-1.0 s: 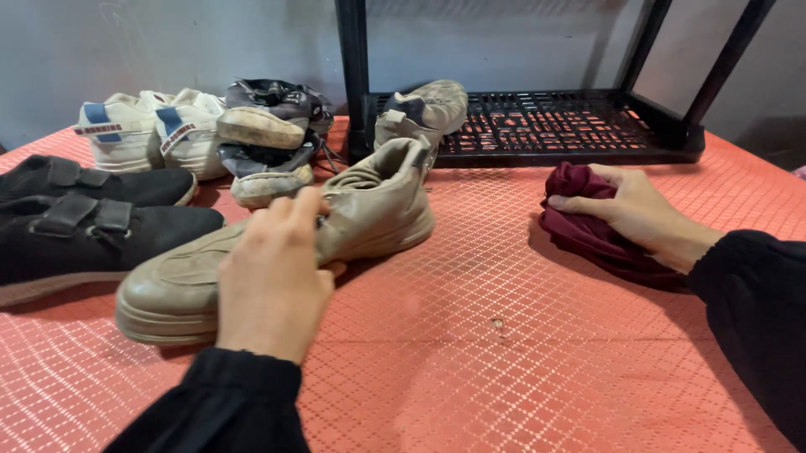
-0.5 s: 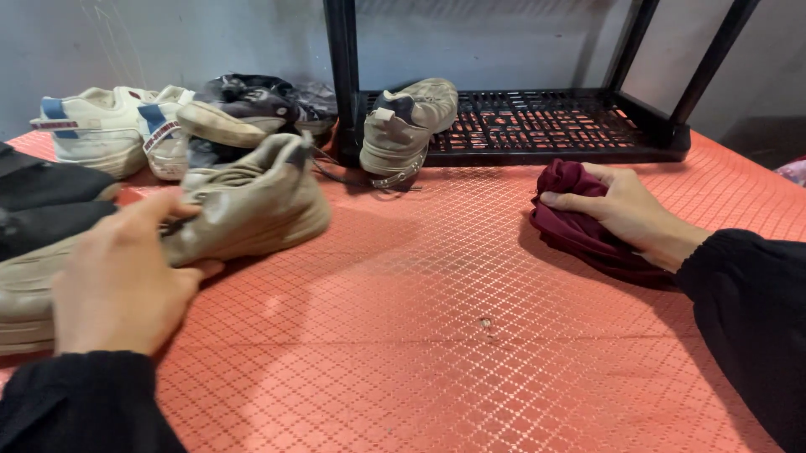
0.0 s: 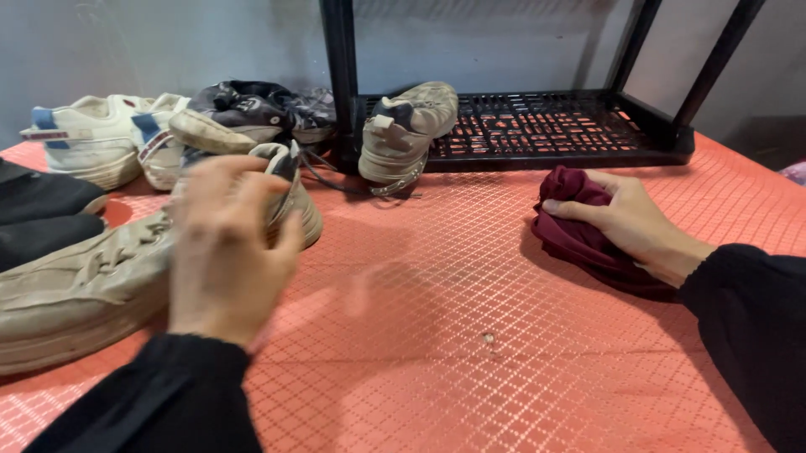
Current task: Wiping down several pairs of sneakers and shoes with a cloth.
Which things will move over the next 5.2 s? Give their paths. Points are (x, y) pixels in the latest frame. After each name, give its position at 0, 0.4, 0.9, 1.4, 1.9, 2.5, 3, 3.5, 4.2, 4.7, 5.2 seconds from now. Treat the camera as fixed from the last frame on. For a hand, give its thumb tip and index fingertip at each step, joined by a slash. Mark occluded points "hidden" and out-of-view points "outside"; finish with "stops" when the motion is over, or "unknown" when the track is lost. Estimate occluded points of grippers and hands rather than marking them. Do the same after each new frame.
beige sneaker: (405, 131) (405, 131) (405, 131) (405, 131) (404, 120) (421, 134) (426, 130) (437, 145) (478, 217) (473, 217) (488, 205)
maroon cloth: (586, 237) (584, 236) (575, 233) (571, 230) (572, 231) (580, 226) (580, 224) (592, 215) (533, 179) (524, 182) (563, 248)
left hand: (294, 217)/(278, 189) (387, 192)/(372, 170) (374, 175)/(349, 162) (357, 166)/(349, 150) (413, 168)/(357, 125) (418, 189)/(365, 131) (437, 185)/(376, 125) (422, 194)/(392, 143) (417, 273)/(424, 193) (442, 267)/(433, 195) (479, 254)/(446, 189)
right hand: (550, 206)/(545, 192) (551, 207)/(546, 191) (545, 205)/(542, 190) (541, 206)/(539, 189) (542, 205)/(540, 189) (552, 194)/(547, 182) (553, 193)/(550, 181) (573, 177)/(567, 172) (552, 194)/(550, 174) (532, 188)/(528, 172) (555, 211)/(559, 197)

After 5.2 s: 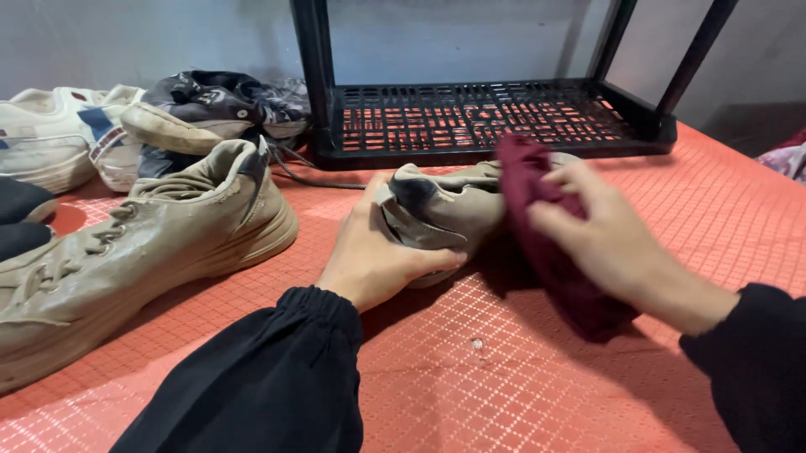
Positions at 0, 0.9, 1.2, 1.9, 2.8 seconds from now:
beige sneaker: (466, 211) (491, 242) (482, 241) (435, 174) (492, 166)
maroon cloth: (548, 245) (514, 188) (568, 192) (538, 223) (560, 147)
left hand: (461, 256)/(426, 188) (421, 281)/(421, 211) (409, 278)/(403, 201) (440, 220)/(396, 171) (489, 245)/(467, 170)
right hand: (539, 208)/(543, 193) (531, 191)/(514, 178) (590, 184)/(586, 183) (531, 203)/(510, 192) (492, 222)/(523, 164)

